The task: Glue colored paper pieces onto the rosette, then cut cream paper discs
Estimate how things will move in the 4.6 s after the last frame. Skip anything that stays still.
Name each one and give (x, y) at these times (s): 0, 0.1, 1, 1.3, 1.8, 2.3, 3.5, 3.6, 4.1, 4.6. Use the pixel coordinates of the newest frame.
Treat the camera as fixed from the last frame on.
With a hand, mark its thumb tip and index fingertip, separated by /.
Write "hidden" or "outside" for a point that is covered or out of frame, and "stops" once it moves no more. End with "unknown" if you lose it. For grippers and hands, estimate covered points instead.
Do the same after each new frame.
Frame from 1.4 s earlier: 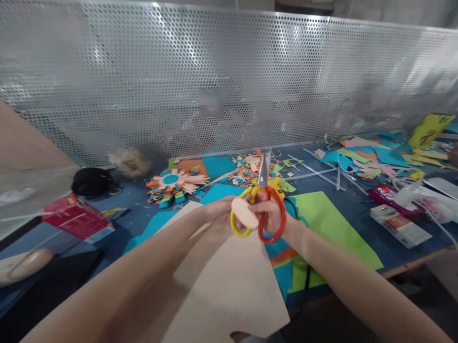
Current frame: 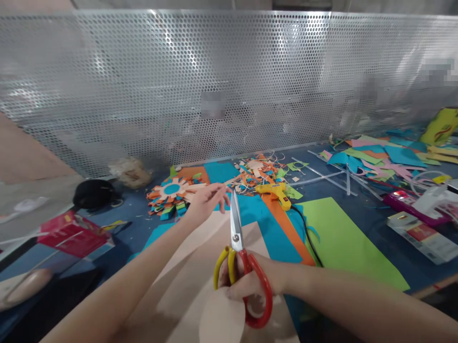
scissors with red and yellow handles: (238, 248) (238, 247) (265, 212) (259, 223) (256, 233) (258, 236) (261, 239) (261, 240) (259, 248) (250, 251)
cream paper disc: (222, 317) (221, 322) (232, 238) (225, 242) (218, 251) (219, 253) (222, 255) (222, 255) (223, 259) (223, 259)
left hand: (228, 187)/(230, 188) (226, 191)/(224, 185) (227, 253)/(221, 219) (227, 256)/(226, 228) (225, 250)/(216, 252) (224, 251)/(217, 257) (230, 257)/(221, 263) (229, 255)/(226, 261) (228, 261)/(225, 272) (226, 259)/(225, 270)
right hand: (229, 302)/(227, 288) (226, 304)/(224, 285) (239, 231)/(252, 220) (233, 245)/(243, 233) (229, 261)/(240, 241) (233, 254)/(244, 243) (229, 254)/(245, 241) (229, 259)/(246, 244) (231, 264)/(240, 248) (223, 262)/(241, 246)

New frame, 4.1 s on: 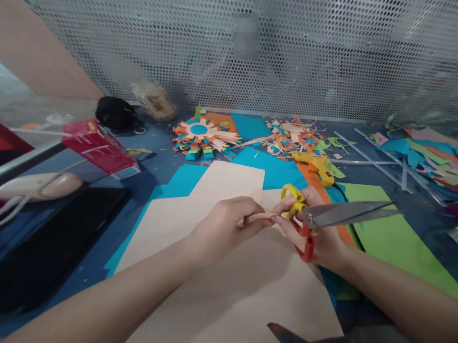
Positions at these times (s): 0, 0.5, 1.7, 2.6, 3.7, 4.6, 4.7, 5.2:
scissors with red and yellow handles: (309, 218) (304, 219) (295, 223) (324, 205) (316, 200) (299, 220) (305, 216) (291, 214)
cream paper disc: (261, 217) (263, 217) (260, 205) (264, 218) (262, 213) (230, 185) (229, 182) (229, 189)
left hand: (267, 221)/(261, 230) (263, 218)/(259, 227) (271, 206)/(262, 219) (264, 221)/(277, 231) (268, 218)/(269, 225) (250, 189)/(252, 199) (247, 189)/(246, 195) (249, 191)/(234, 196)
right hand: (272, 225)/(284, 212) (269, 221)/(290, 211) (276, 219)/(282, 214) (277, 224)/(290, 211) (273, 225)/(286, 213) (277, 239)/(290, 229) (277, 233)/(292, 224) (273, 231)/(290, 227)

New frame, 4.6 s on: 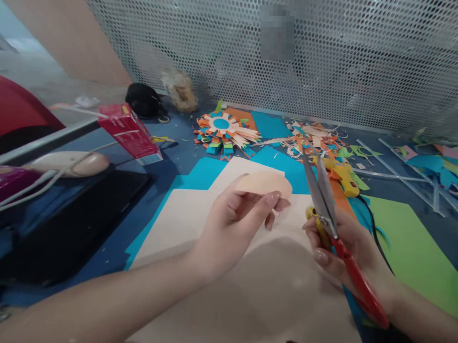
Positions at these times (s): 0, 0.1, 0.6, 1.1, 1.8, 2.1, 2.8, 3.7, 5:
scissors with red and yellow handles: (331, 232) (338, 229) (319, 223) (320, 227) (325, 225) (325, 225) (323, 226) (324, 225) hidden
left hand: (286, 192)/(286, 203) (284, 192)/(281, 198) (286, 195)/(268, 197) (285, 193)/(273, 196) (289, 194)/(267, 198) (289, 194)/(267, 199) (287, 194)/(267, 199) (286, 192)/(270, 199) (285, 194)/(272, 195)
right hand: (306, 248)/(318, 239) (306, 242)/(320, 235) (298, 239)/(317, 237) (298, 242)/(312, 234) (305, 243)/(312, 229) (305, 243)/(312, 226) (301, 246)/(309, 228) (301, 243)/(312, 231) unknown

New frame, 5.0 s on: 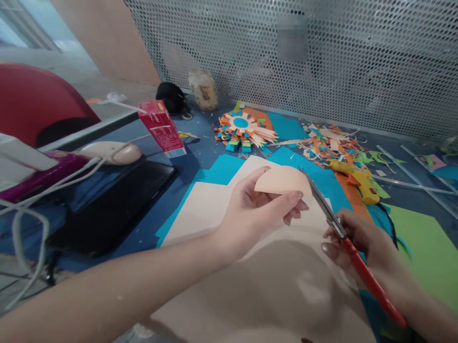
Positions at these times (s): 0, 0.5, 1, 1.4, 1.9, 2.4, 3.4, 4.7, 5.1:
scissors with red and yellow handles: hidden hidden (339, 229) (338, 229) (335, 228) (336, 226) (337, 221) (393, 213) (399, 221)
cream paper disc: (283, 182) (284, 182) (284, 182) (285, 183) (286, 178) (292, 184) (295, 192) (323, 230) (332, 223)
left hand: (312, 194)/(298, 195) (310, 193)/(295, 195) (314, 192)/(298, 197) (314, 193)/(296, 196) (292, 175)/(289, 179) (302, 178)/(282, 193) (289, 191)/(306, 191) (314, 254)/(347, 241) (321, 243)/(336, 190)

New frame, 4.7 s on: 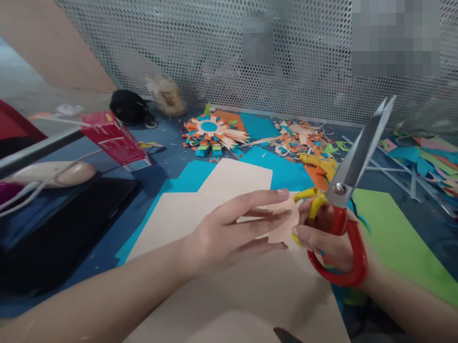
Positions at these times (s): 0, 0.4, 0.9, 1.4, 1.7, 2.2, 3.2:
scissors with red and yellow handles: (339, 195) (344, 201) (338, 207) (331, 222) (319, 217) (302, 216) (304, 218)
cream paper disc: (283, 220) (289, 213) (285, 214) (274, 230) (260, 205) (251, 195) (244, 192)
left hand: (276, 244)/(299, 227) (278, 233)/(286, 182) (279, 221)/(272, 220) (284, 242)/(275, 245) (282, 216)/(270, 220) (275, 202)/(264, 207) (266, 193)/(256, 201)
right hand: (290, 229)/(302, 219) (292, 231)/(302, 216) (290, 231)/(301, 218) (288, 234)/(311, 222) (289, 228)/(304, 216) (286, 233)/(300, 228) (288, 235)/(303, 229)

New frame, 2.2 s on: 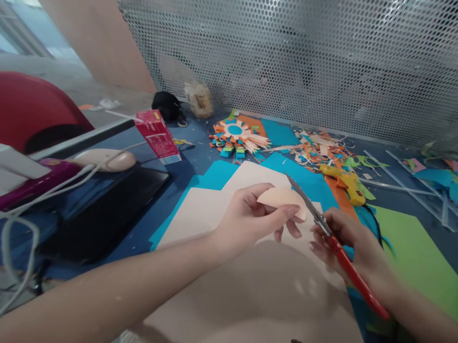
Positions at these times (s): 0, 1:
left hand: (309, 210)/(294, 214) (301, 200)/(288, 207)

